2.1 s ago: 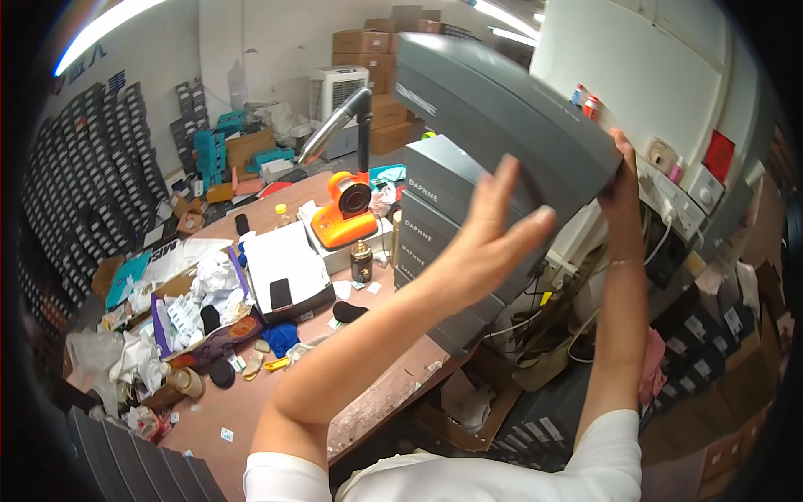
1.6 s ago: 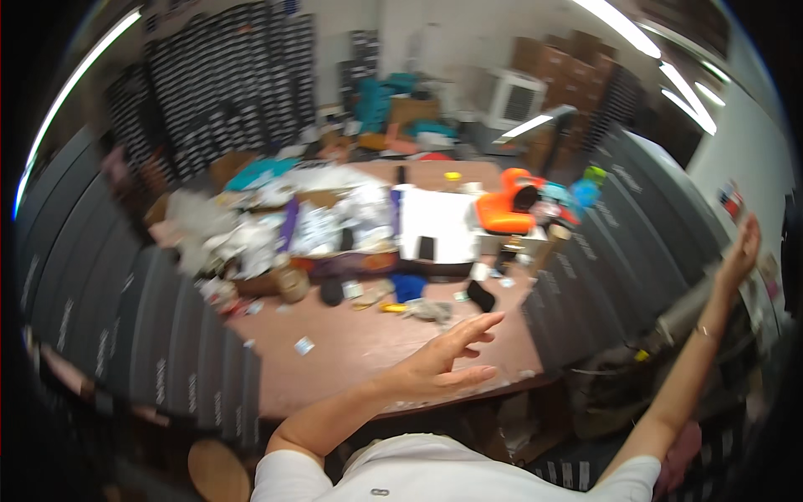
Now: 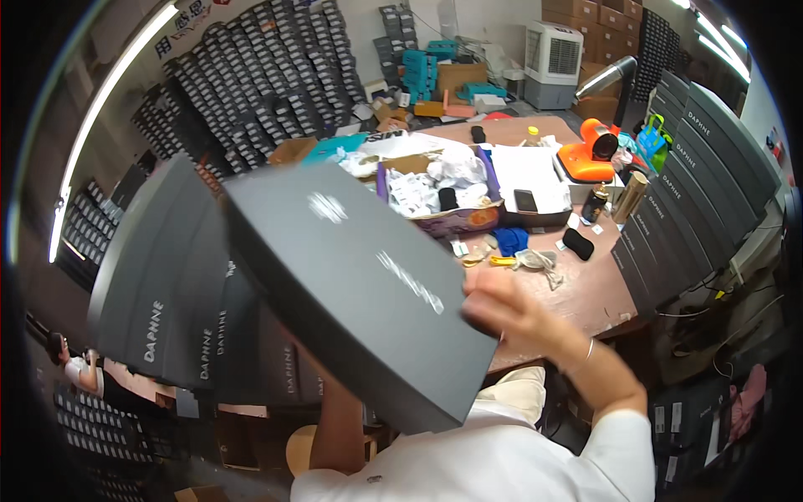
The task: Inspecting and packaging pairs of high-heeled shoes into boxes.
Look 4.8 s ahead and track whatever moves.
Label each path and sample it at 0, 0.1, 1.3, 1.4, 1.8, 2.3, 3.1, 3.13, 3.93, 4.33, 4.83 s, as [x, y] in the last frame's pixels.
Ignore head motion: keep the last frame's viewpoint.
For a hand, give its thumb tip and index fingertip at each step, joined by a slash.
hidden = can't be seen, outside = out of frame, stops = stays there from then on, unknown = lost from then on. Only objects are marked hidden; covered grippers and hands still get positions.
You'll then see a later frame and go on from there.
gray shoebox base: [345, 320] [393, 314] [481, 320] stops
gray shoebox lid: [364, 276] [412, 289] [402, 348] stops
white ribbed foam sheet: hidden hidden [483, 323] [483, 320] [430, 341] [433, 333] [433, 333] [433, 333] [460, 324] [479, 312] [474, 299]
white shoe dust bag: hidden hidden hidden hidden [480, 301] [482, 316] [482, 301] [483, 298] [546, 306] stops
blue high-heeled sandal: hidden hidden hidden hidden [480, 308] [483, 317] [482, 308] [483, 306] [549, 309] stops
left hand: [300, 327]/[336, 293] [336, 313]/[381, 285] [464, 365]/[462, 354] [497, 394]/[498, 383] [436, 344]/[432, 338] [472, 350]/[473, 329] [476, 344]/[477, 339] [477, 344]/[477, 339] [473, 345]/[463, 339] [483, 357]/[463, 336] [462, 335]/[457, 331]
right hand: [474, 337]/[462, 304] [491, 366]/[479, 337] [506, 344]/[504, 328] [500, 344]/[497, 332] [470, 345]/[474, 319] [470, 345]/[471, 340] [483, 343]/[491, 338] [485, 342]/[493, 336] [522, 320]/[518, 315] [555, 350]/[546, 357] [512, 321]/[522, 297]

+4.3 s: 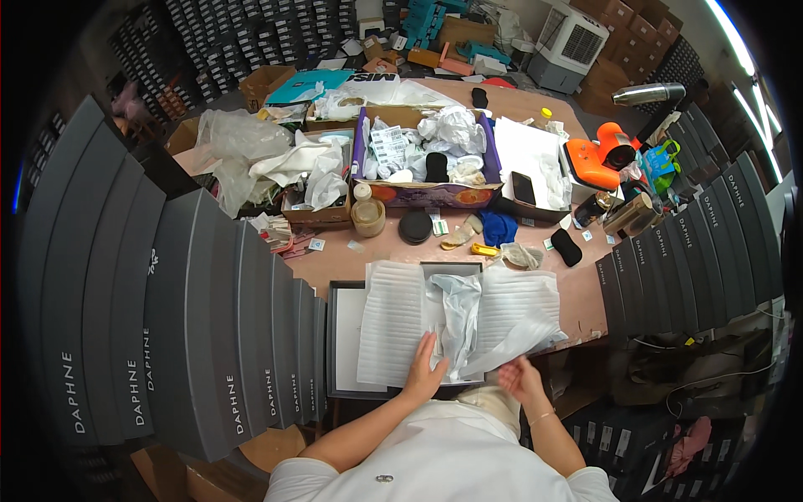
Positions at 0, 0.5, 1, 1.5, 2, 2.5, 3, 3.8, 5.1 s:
white shoe dust bag: [455, 319] [455, 319] [442, 325] [437, 323] [406, 336] [362, 346] [390, 355] [415, 327] [342, 317]
blue high-heeled sandal: [455, 319] [455, 319] [443, 319] [442, 315] [413, 326] [368, 340] [393, 352] [422, 337] [396, 343]
left hand: [444, 358]/[424, 330] [422, 327]/[416, 319] [423, 335]/[417, 315] [426, 356]/[418, 335] [411, 320]/[424, 314] [374, 334]/[376, 324] [391, 351]/[391, 345] [351, 323]/[384, 310] [363, 325]/[408, 324]
right hand: [520, 357]/[509, 361] [483, 327]/[498, 301] [480, 311]/[476, 300] [452, 316]/[453, 286] [445, 306]/[443, 295] [411, 360]/[413, 353] [401, 355]/[404, 350] [443, 354]/[439, 326] [409, 377]/[404, 356]

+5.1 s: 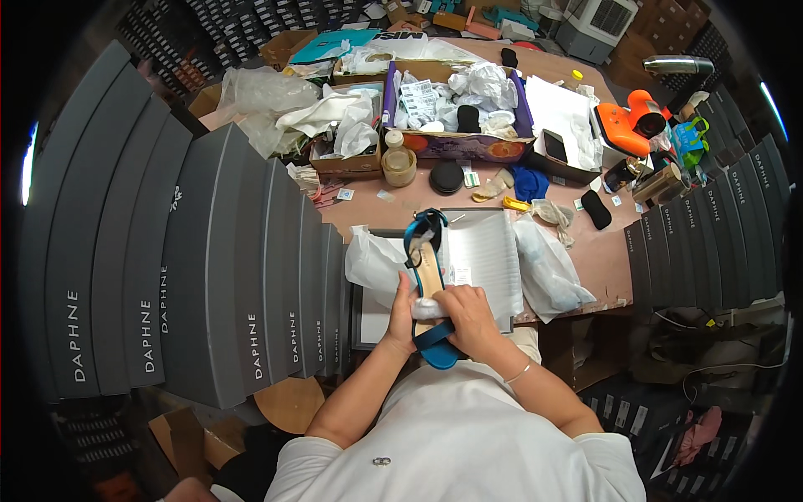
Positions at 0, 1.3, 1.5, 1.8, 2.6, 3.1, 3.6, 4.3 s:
blue high-heeled sandal: [429, 289] [480, 278] [461, 276] [494, 236] [448, 206] [418, 252] [422, 314] [454, 280]
black sponge: [596, 210] [596, 210] [596, 210] [596, 210] [462, 172] [450, 277] [450, 325] [479, 310]
left hand: [395, 270]/[442, 271] [421, 274]/[442, 266] [409, 269]/[436, 266] [442, 261]/[463, 260] [411, 247]/[421, 237] [408, 267]/[426, 250] [398, 280]/[429, 269] [402, 269]/[448, 259]
right hand: [440, 326]/[437, 302] [497, 276]/[476, 279] [485, 294]/[474, 294] [591, 230]/[591, 228] [470, 182]/[462, 164] [444, 293]/[447, 282] [446, 333]/[450, 323] [479, 322]/[483, 304]

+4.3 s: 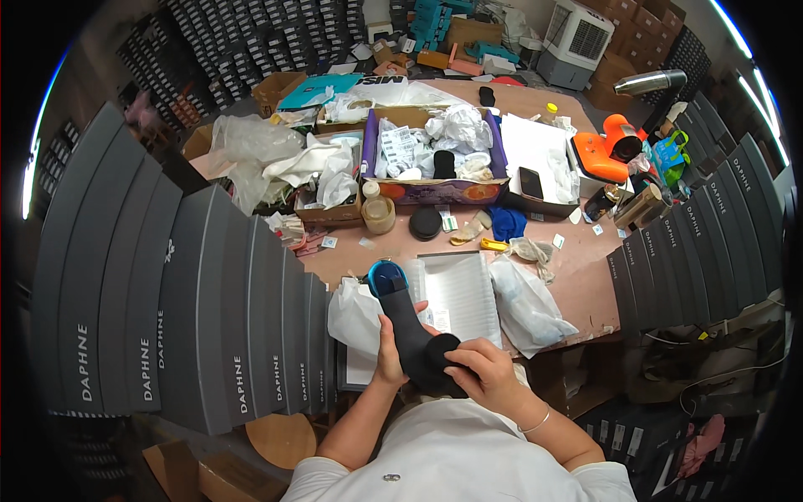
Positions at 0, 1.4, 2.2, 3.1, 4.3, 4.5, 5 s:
white shoe dust bag: [531, 307] [449, 311] [390, 331] [425, 302] stops
blue high-heeled sandal: [409, 329] [368, 303] [368, 303] [368, 303] [368, 303] [368, 303] [367, 316]
blue high-heeled sandal: [531, 307] [452, 305] [440, 323] [434, 311] [430, 323] [463, 307] [465, 323]
black sponge: [444, 353] [536, 273] stops
left hand: [376, 315]/[422, 303] [424, 339]/[428, 323] [344, 326]/[365, 319] [422, 302]/[445, 297] [428, 324]/[437, 320] [401, 310]/[416, 298] [366, 308]/[364, 302]
right hand: [448, 364]/[449, 347] [474, 327]/[483, 305] [491, 334]/[494, 310] [460, 349]/[465, 329] [434, 374]/[441, 348] [460, 333]/[455, 309] [485, 316]/[470, 305]

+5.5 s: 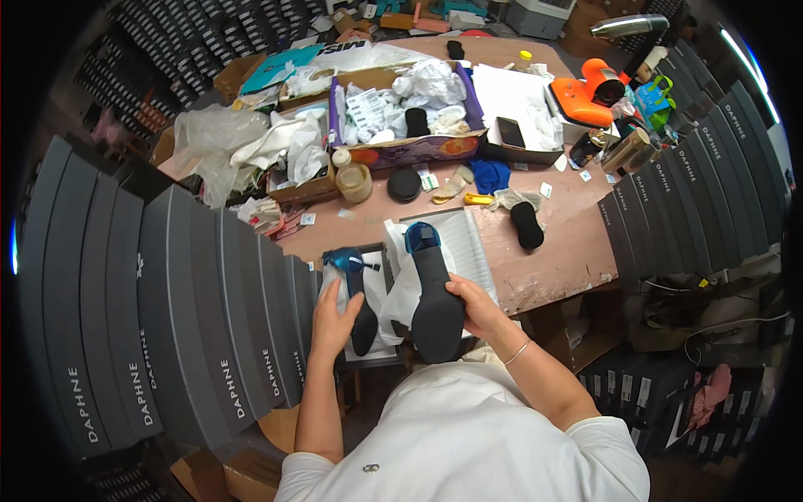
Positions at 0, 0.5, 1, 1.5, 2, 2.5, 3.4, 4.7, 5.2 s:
blue high-heeled sandal: [434, 292] [431, 282] [413, 306] [383, 272] [380, 264] [383, 260] [363, 307] [363, 317] [405, 346]
stained beige rag: [517, 198] [517, 198] [517, 198] [519, 196] [520, 212] [525, 196] [364, 162] [372, 186] [447, 367]
left hand: [369, 301]/[356, 284] [400, 277]/[422, 289] [409, 293]/[426, 275] [384, 262]/[386, 248] [384, 255]/[383, 243] [381, 245]/[389, 232] [378, 301]/[383, 285] [360, 308]/[375, 291] [398, 328]/[420, 320]
right hand: [448, 285]/[428, 279] [440, 290]/[428, 279] [440, 289]/[433, 291] [495, 183]/[495, 183] [548, 224]/[550, 222] [557, 196]/[558, 199] [346, 159]/[346, 154] [374, 180]/[374, 177] [449, 377]/[444, 367]

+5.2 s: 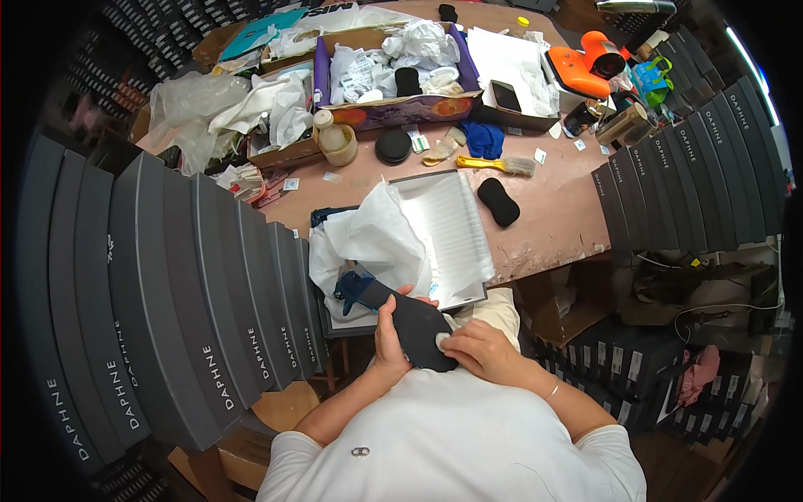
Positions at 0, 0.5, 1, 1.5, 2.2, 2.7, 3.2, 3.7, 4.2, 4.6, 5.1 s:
blue high-heeled sandal: [399, 316] [397, 321] [399, 320] [398, 322] [404, 304] [402, 246] [387, 231] [370, 245] [383, 279] [383, 273] [415, 263]
black sponge: [498, 202] [498, 202] [498, 202] [498, 202] [498, 202] [498, 202] [411, 137] [411, 269] [413, 312] [411, 286] [426, 249]
stained beige rag: [445, 339] [415, 317] [419, 311] [445, 340] [486, 259] [489, 135] stops
left hand: [391, 297]/[414, 288] [389, 305]/[412, 297] [388, 300]/[414, 292] [387, 303]/[412, 294] [388, 290]/[419, 276] [400, 232]/[402, 217] [355, 221]/[383, 204] [336, 238]/[370, 213] [354, 274]/[395, 243] [354, 269]/[396, 240] [388, 251]/[426, 233]
right hand: [447, 350]/[441, 339] [435, 345]/[429, 339] [429, 332]/[424, 328] [438, 350]/[437, 345] [509, 230]/[510, 224] [495, 178]/[505, 159] [423, 154]/[417, 135] [414, 279]/[402, 269] [410, 312]/[406, 300] [414, 304]/[409, 293] [434, 285]/[427, 268]

